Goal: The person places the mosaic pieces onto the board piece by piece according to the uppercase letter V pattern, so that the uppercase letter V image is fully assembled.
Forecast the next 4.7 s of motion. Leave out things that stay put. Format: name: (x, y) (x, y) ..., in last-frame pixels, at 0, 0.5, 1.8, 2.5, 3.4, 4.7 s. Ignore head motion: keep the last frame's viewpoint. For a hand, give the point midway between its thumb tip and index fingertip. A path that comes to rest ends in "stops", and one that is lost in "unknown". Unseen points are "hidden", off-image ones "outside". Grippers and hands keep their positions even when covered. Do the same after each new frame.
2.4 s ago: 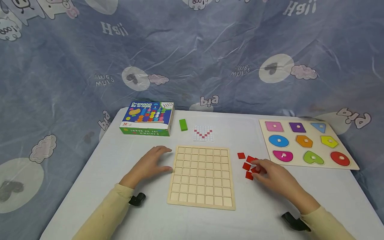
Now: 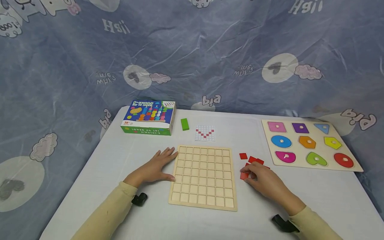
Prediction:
red square mosaic tile: (244, 175) (245, 176) (238, 172) (231, 173) (219, 176) (204, 189)
right hand: (248, 177) (248, 177) (243, 172) (235, 174) (223, 177) (208, 188)

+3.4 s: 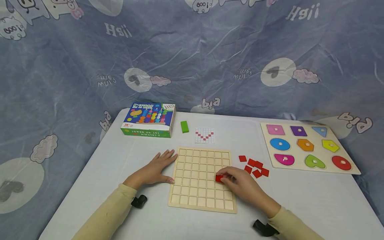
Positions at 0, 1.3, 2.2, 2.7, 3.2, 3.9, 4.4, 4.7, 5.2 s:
red square mosaic tile: (219, 178) (204, 190) (202, 192) stops
right hand: (223, 178) (208, 190) (206, 193) (204, 194) (205, 194) (206, 192) (211, 190) (215, 188) (228, 180)

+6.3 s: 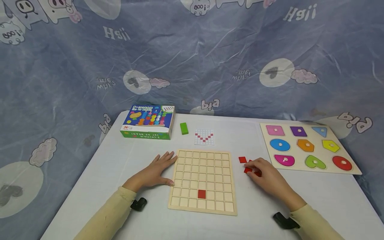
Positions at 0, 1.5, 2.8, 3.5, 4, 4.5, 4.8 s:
red square mosaic tile: (248, 171) (240, 174) (238, 174) (231, 174) (223, 177) (214, 178) (208, 180)
right hand: (251, 171) (244, 175) (243, 173) (236, 174) (228, 177) (219, 179) (214, 180)

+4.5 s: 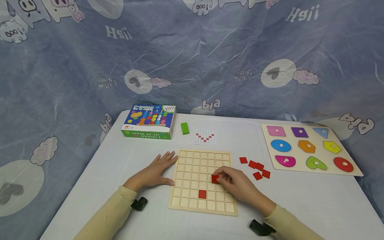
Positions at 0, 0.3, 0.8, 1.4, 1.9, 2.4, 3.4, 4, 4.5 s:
red square mosaic tile: (215, 179) (209, 181) (202, 182) (197, 185) stops
right hand: (220, 179) (215, 181) (206, 182) (200, 185) (199, 186) (200, 185) (198, 185) (199, 183) (204, 183)

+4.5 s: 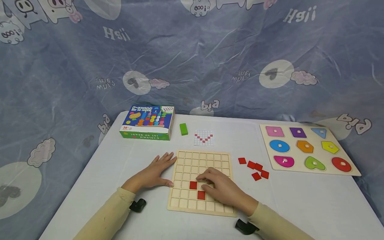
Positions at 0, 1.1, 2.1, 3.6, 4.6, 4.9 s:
red square mosaic tile: (242, 161) (242, 161) (242, 162) (238, 167) stops
right hand: (203, 183) (227, 178) (243, 164) (241, 166) (241, 169) (241, 170)

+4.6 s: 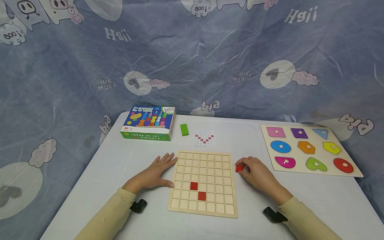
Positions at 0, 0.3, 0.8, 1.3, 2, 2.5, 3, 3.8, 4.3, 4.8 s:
red square mosaic tile: (239, 169) (239, 169) (238, 169) (236, 166) (226, 168) (216, 171) (203, 174) (191, 176) (188, 177) (186, 177)
right hand: (242, 170) (242, 170) (243, 168) (241, 165) (231, 168) (220, 170) (208, 173) (195, 175) (192, 175) (190, 177)

